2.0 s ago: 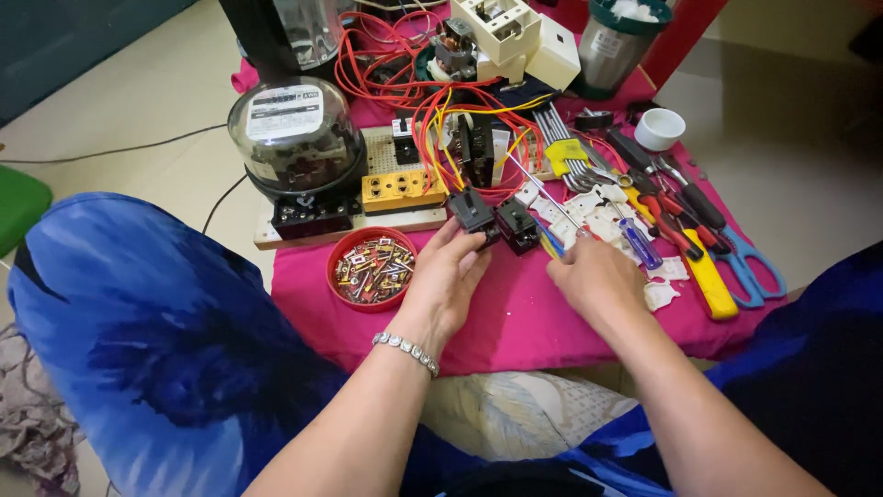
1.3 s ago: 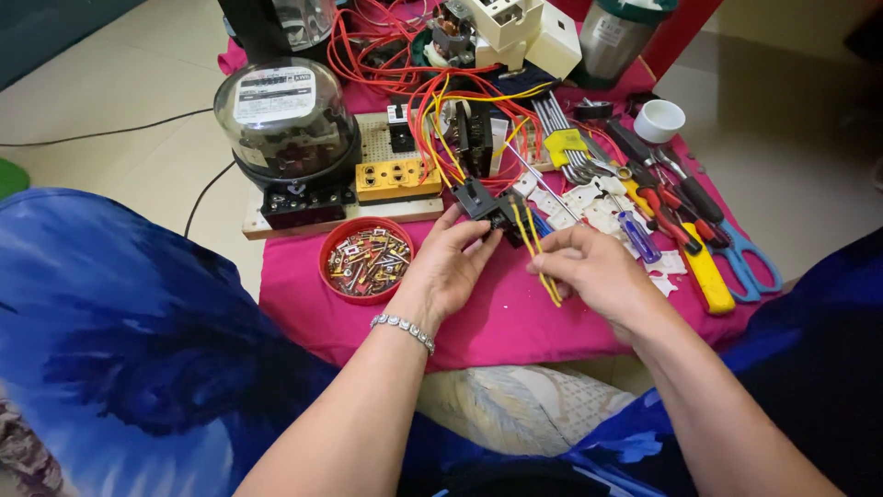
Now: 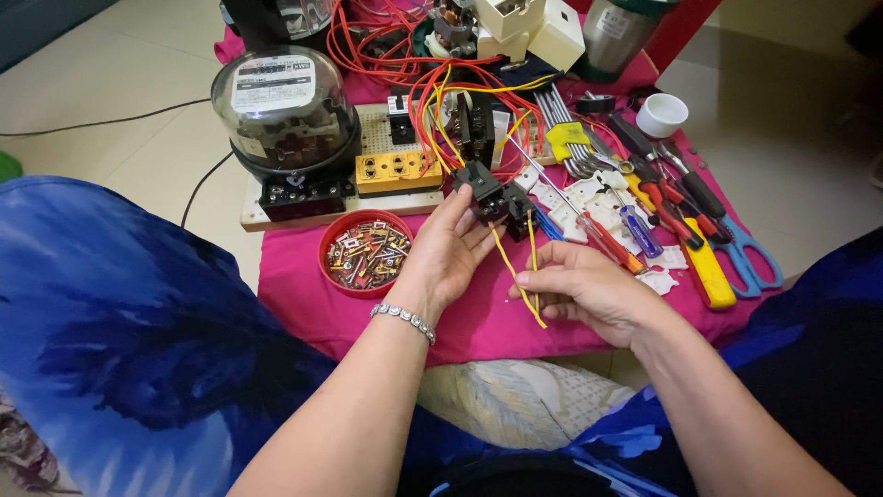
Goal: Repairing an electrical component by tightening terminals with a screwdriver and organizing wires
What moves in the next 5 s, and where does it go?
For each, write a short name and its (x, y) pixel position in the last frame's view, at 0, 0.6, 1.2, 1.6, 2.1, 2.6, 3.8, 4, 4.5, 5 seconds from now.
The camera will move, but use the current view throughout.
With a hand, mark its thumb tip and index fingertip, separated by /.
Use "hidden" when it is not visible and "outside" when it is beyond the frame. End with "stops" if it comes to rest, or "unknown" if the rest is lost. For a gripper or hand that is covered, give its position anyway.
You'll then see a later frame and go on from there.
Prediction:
short yellow wire: (513, 272) (515, 270) (513, 266) (516, 263) (513, 264) (511, 260) (491, 261) stops
right hand: (513, 280)/(524, 269) (515, 276)/(528, 266) (513, 270)/(528, 262) (512, 264)/(531, 255) (511, 267)/(529, 256) (508, 262)/(526, 250) (516, 270)/(510, 260) (514, 274)/(510, 258) (515, 270)/(513, 256) (511, 267)/(509, 254)

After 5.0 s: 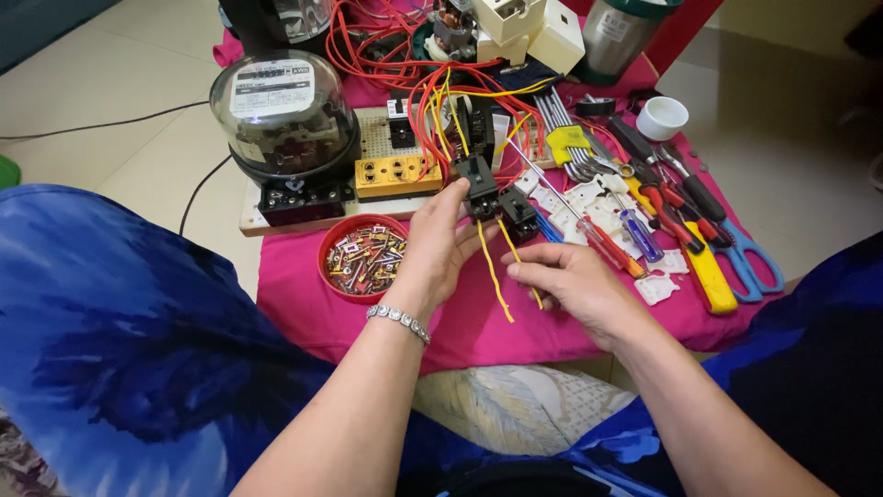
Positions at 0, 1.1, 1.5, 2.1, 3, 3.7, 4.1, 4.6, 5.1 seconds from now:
black circuit breaker with yellow leads: (477, 186) (483, 188) (493, 192) (497, 194) (491, 194) (473, 198) (473, 202) (488, 211) (488, 223)
black circuit breaker: (517, 214) (517, 214) (517, 214) (517, 214) (517, 214) (517, 214) (511, 210) (566, 187) (567, 187)
short yellow wire: (493, 271) (495, 273) (500, 280) (508, 283) (478, 285) (469, 285) (467, 289) (472, 297) (468, 304)
short yellow wire: (519, 261) (525, 260) (529, 266) (533, 268) (494, 278) (480, 280) (479, 283) (483, 292) (477, 300)
long red-handled screwdriver: (578, 217) (578, 217) (578, 217) (578, 217) (580, 220) (567, 208) (534, 196) (588, 176) (590, 208)
left hand: (465, 177)/(467, 184) (471, 179)/(477, 186) (483, 185)/(481, 184) (484, 189)/(487, 190) (489, 197)/(477, 177) (477, 200)/(463, 186) (476, 202)/(466, 191) (488, 213)/(475, 198) (489, 224)/(482, 213)
right hand: (512, 273)/(510, 260) (517, 242)/(509, 253) (519, 245)/(514, 261) (527, 250)/(523, 259) (595, 248)/(607, 240) (531, 232)/(556, 246) (507, 234)/(539, 224) (561, 209)/(595, 204) (562, 220)/(575, 238)

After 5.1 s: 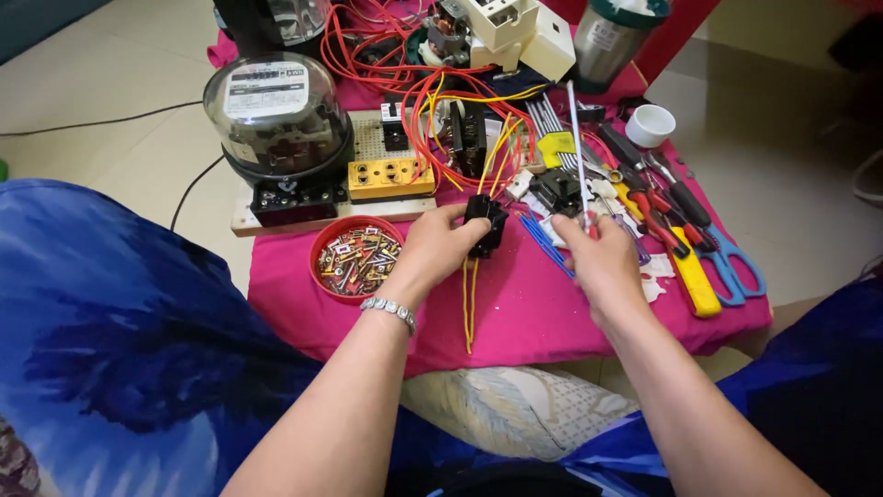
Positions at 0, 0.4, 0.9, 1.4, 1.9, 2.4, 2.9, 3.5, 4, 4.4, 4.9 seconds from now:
long red-handled screwdriver: (585, 210) (573, 262) (586, 284) (579, 296) (566, 296) (571, 301) (574, 300) (583, 301) stops
left hand: (486, 225)/(479, 214) (485, 234)/(471, 216) (475, 219)/(464, 199) (475, 251)/(460, 201) (478, 253)/(463, 206) (479, 253)/(461, 204) (473, 259)/(459, 202) (443, 241)/(467, 220) (447, 239)/(463, 221) (446, 240)/(459, 228) (453, 237)/(461, 223)
right hand: (558, 222)/(570, 239) (557, 270)/(564, 293) (590, 297)/(583, 284) (584, 308)/(574, 300) (574, 309)/(562, 302) (578, 290)/(563, 299) (582, 309)/(568, 296) (590, 313)/(577, 299) (589, 307)/(577, 303) (593, 296)/(580, 328) (586, 295)/(582, 319)

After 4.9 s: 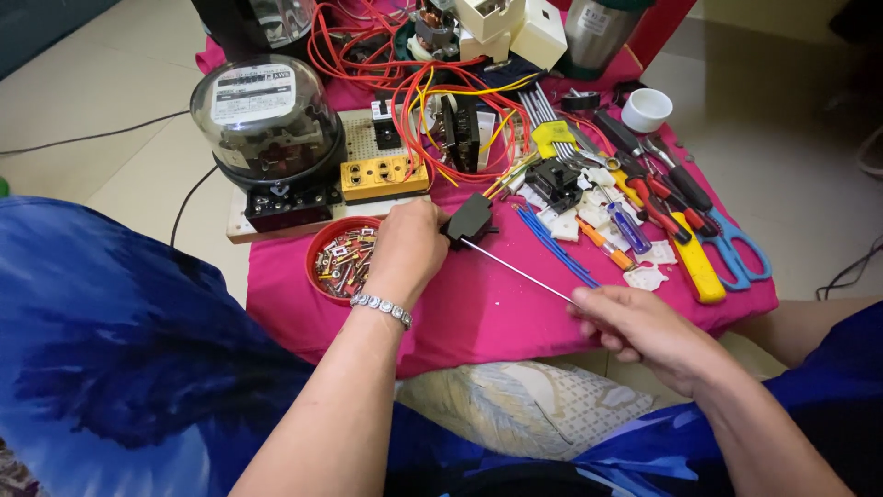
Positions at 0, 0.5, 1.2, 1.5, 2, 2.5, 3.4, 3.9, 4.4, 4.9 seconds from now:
long red-handled screwdriver: (573, 301) (577, 307) (566, 300) (577, 315) (567, 299) (568, 298) (567, 308) (568, 303) (573, 307) (590, 250)
right hand: (578, 291)/(575, 316) (582, 293)/(575, 308) (575, 307)/(557, 290) (577, 295)/(554, 293) (573, 310)/(552, 285) (571, 310)/(557, 289) (568, 299)/(545, 287) (571, 294)/(547, 283) (582, 294)/(567, 308) (556, 254)/(566, 256)

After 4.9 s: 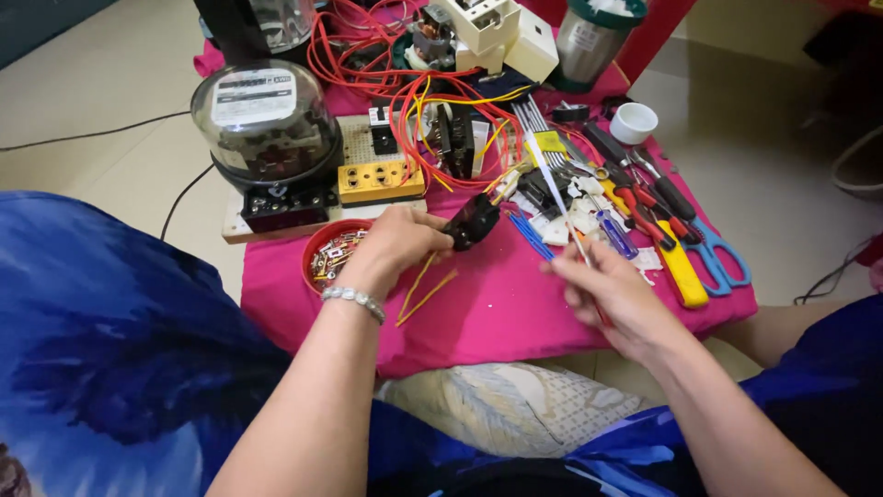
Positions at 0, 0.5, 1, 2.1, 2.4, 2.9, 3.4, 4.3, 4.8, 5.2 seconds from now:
black circuit breaker with yellow leads: (472, 221) (504, 225) (519, 232) (539, 217) (538, 217) (561, 215) (553, 221) (491, 238) stops
short yellow wire: (414, 287) (435, 293) (452, 287) (494, 229) (497, 228) (480, 233) (476, 235) (387, 255) (420, 244) (417, 243)
short yellow wire: (429, 295) (429, 295) (429, 295) (429, 295) (429, 295) (429, 295) (429, 295) (429, 295) (461, 277) (463, 276)
long red-handled screwdriver: (582, 254) (569, 228) (576, 224) (602, 217) (600, 215) (622, 222) (605, 227) (546, 241) stops
red bowl of screws and metal parts: (335, 255) (335, 255) (335, 255) (335, 255) (335, 255) (335, 271) (316, 284) (332, 284) stops
left hand: (449, 245)/(451, 226) (473, 249)/(471, 227) (488, 255)/(493, 233) (476, 233)/(477, 221) (485, 236)/(485, 210) (399, 238)/(403, 231) (375, 235)/(374, 238) (468, 248)/(473, 226) (460, 289)/(450, 285) (456, 283)/(455, 281)
right hand: (549, 257)/(559, 260) (542, 219)/(553, 227) (538, 212)/(560, 220) (542, 213)/(581, 214) (539, 216)/(577, 216) (573, 209)/(603, 220) (558, 221)/(590, 218) (517, 259)/(536, 252) (521, 254)/(540, 250) (512, 254)/(536, 249)

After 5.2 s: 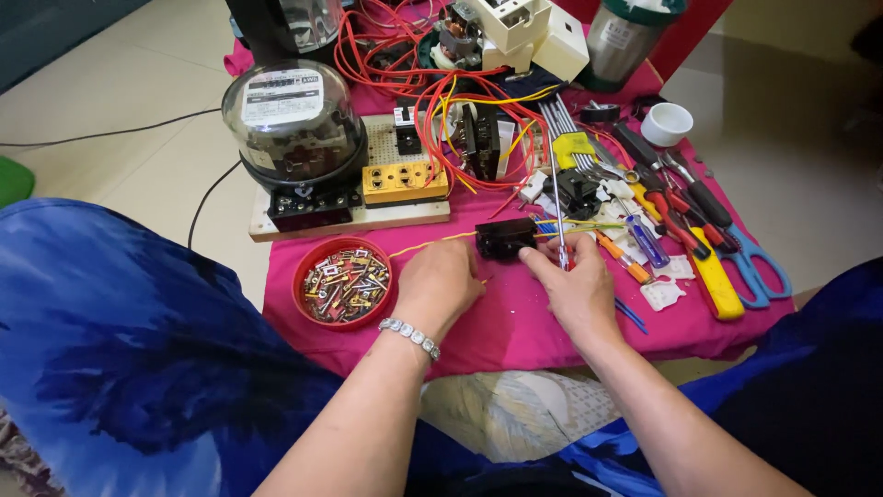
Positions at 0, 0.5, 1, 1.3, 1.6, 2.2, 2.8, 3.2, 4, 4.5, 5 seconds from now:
black circuit breaker with yellow leads: (506, 237) (505, 242) (509, 232) (524, 225) (526, 228) (529, 235) (536, 230) (546, 226) (575, 212) stops
short yellow wire: (430, 243) (406, 261) (418, 241) (435, 245) (436, 246) (426, 267) (416, 273) (429, 258) (495, 213) stops
short yellow wire: (483, 282) (479, 258) hidden hidden hidden hidden (489, 236) (493, 232) (524, 238) stops
long red-handled screwdriver: (561, 240) (559, 237) (557, 229) (577, 226) (582, 234) (585, 238) (594, 229) (613, 224) (640, 226) stops
left hand: (470, 285)/(468, 282) (476, 265)/(471, 265) (471, 252)/(479, 244) (478, 251)/(496, 244) (481, 257)/(497, 251) (508, 252)/(494, 228) (504, 247)/(501, 236) (513, 232)/(488, 210) (513, 248)/(529, 236) (514, 247)/(533, 236) (520, 251)/(526, 238)
right hand: (527, 256)/(552, 251) (520, 253)/(548, 245) (512, 247)/(541, 234) (533, 233)/(560, 231) (535, 233)/(564, 236) (542, 242)/(567, 246) (563, 217)/(576, 229) (574, 212)/(592, 226) (612, 201)/(618, 223) (613, 198)/(622, 222) (611, 203)/(626, 223)

